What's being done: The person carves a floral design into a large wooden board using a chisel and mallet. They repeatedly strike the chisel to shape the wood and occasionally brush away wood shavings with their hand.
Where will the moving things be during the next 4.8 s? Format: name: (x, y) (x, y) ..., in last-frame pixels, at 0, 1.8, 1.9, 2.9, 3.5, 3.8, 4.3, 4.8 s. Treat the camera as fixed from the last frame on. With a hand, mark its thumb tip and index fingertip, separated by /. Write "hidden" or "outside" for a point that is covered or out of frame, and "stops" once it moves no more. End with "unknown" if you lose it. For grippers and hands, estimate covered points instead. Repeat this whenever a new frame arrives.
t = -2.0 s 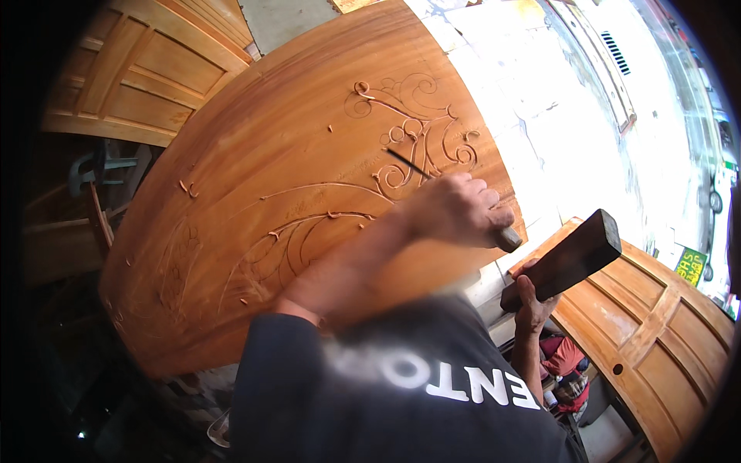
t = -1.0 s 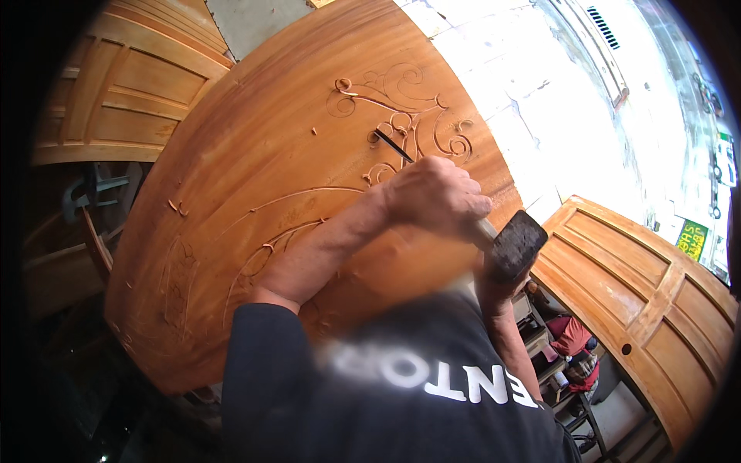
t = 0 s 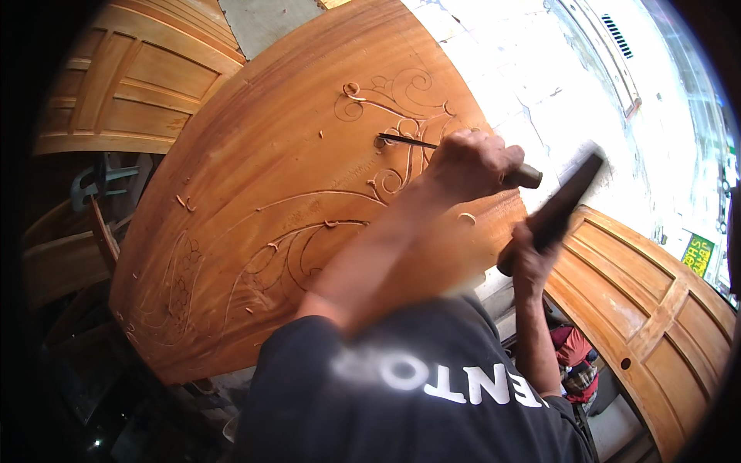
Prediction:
wood-handled chisel: (459, 155) (402, 75) (403, 75) (301, 130) (362, 75) (379, 74) (408, 76) (447, 102)
dark wooden block mallet: (556, 211) (547, 57) (546, 54) (377, 28) (511, 43) (498, 41) (509, 31) (587, 83)
left hand: (526, 175)/(499, 162) (440, 7)/(436, 19) (437, 6)/(432, 19) (233, 72)/(254, 66) outside/(345, 6) outside/(375, 4) (449, 18)/(443, 25) (512, 86)/(505, 83)
right hand: (525, 225)/(555, 204) (504, 30)/outside (501, 19)/outside (347, 29)/outside (476, 32)/outside outside (499, 34)/outside (552, 98)/(570, 72)

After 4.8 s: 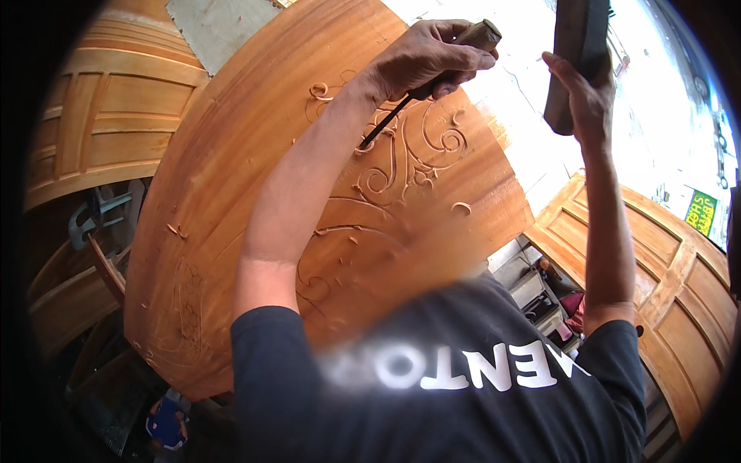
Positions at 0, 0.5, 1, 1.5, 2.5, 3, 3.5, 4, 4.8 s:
wood-handled chisel: (424, 89) (440, 110) (443, 142) (435, 181) (281, 183) (329, 281) (350, 280) (358, 275) (352, 150)
dark wooden block mallet: (578, 52) (613, 124) (549, 153) (584, 246) (444, 227) (468, 230) (497, 210) (551, 144) (530, 101)
left hand: (494, 65)/(486, 61) (509, 94)/(493, 80) (521, 148)/(500, 138) (507, 207)/(479, 194) (333, 141)/(316, 114) (359, 227)/(326, 204) (369, 224)/(322, 210) (376, 230)/(317, 219) (376, 100)/(318, 118)
right hand: (540, 71)/(558, 41) (558, 131)/(594, 103) (531, 188)/(573, 157) (515, 226)/(552, 209) (483, 233)/(460, 211) (498, 234)/(497, 207) (520, 223)/(524, 184) (548, 154)/(542, 144) (538, 118)/(525, 92)

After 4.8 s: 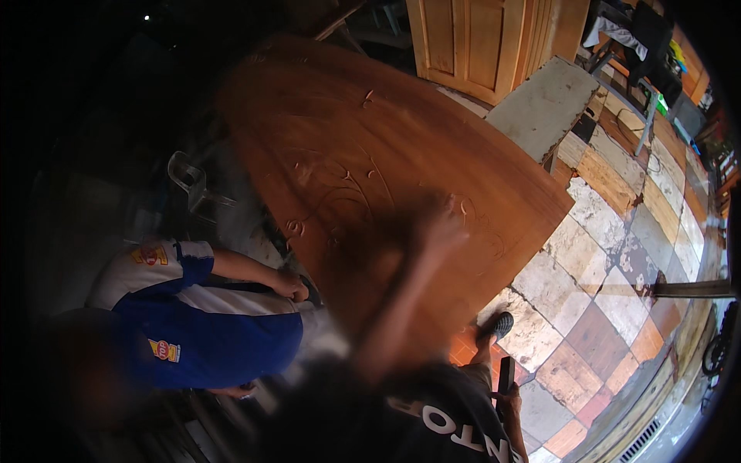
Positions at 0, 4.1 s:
dark wooden block mallet: (506, 387) (555, 339)
left hand: (470, 244)/(454, 204) (413, 338)/(404, 310)
right hand: (491, 396)/(514, 381) (548, 357)/(560, 342)

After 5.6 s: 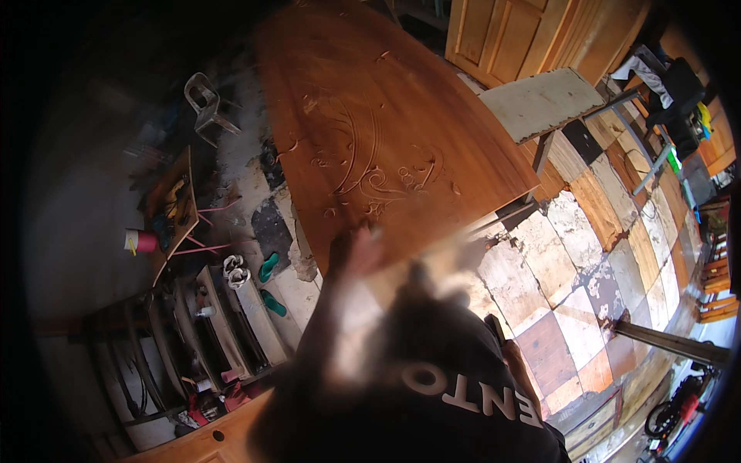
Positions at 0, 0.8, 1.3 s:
wood-handled chisel: (353, 249) (392, 173) (412, 247)
left hand: (374, 239)/(367, 230) (422, 166)/(437, 146) (446, 254)/(457, 225)

